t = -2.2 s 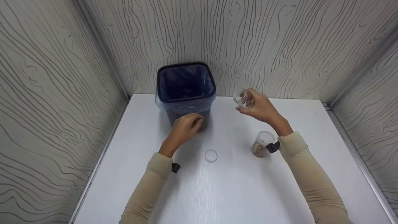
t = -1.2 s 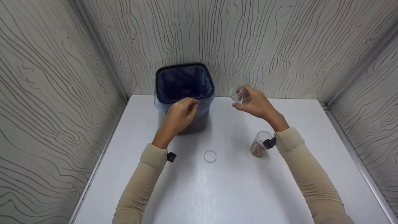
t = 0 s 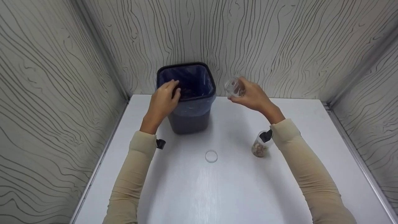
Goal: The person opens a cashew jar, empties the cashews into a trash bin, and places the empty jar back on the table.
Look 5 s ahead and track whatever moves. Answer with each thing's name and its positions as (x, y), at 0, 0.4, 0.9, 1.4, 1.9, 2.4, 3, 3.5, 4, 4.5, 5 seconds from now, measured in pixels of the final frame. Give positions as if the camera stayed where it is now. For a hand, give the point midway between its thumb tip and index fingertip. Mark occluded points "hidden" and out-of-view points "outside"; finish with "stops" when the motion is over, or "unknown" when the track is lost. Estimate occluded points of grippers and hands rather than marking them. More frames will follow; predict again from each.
clear plastic cashew jar: (236, 88) (232, 87) (228, 87) (228, 85) (226, 84) (223, 82) (221, 80) (220, 79) stops
left hand: (184, 90) (178, 88) (174, 88) stops
right hand: (236, 97) (233, 96) (230, 97) (230, 93) (228, 94) (225, 94) (224, 90) (223, 88) stops

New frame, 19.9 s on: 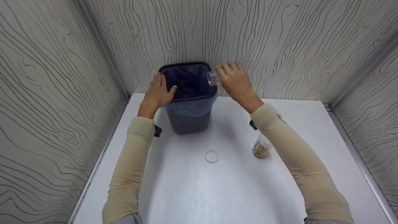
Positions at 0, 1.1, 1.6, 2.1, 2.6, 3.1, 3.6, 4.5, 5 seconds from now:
clear plastic cashew jar: (216, 77) (221, 76) (228, 77) (233, 79) (236, 83) (239, 87) (241, 89) (244, 95) (246, 100)
right hand: (224, 77) (228, 82) (232, 84) (237, 85) (238, 89) (240, 96) (242, 98) (245, 103) (246, 106)

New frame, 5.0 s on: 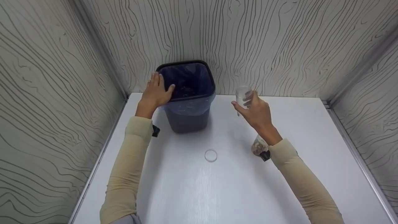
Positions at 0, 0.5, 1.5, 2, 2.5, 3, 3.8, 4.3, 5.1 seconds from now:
clear plastic cashew jar: (244, 98) (245, 104) (246, 114) (247, 118) (245, 122) (243, 127) (241, 131) (239, 135) (237, 140)
right hand: (245, 104) (246, 110) (245, 120) (246, 124) (245, 128) (243, 132) (241, 135) (239, 139) (238, 145)

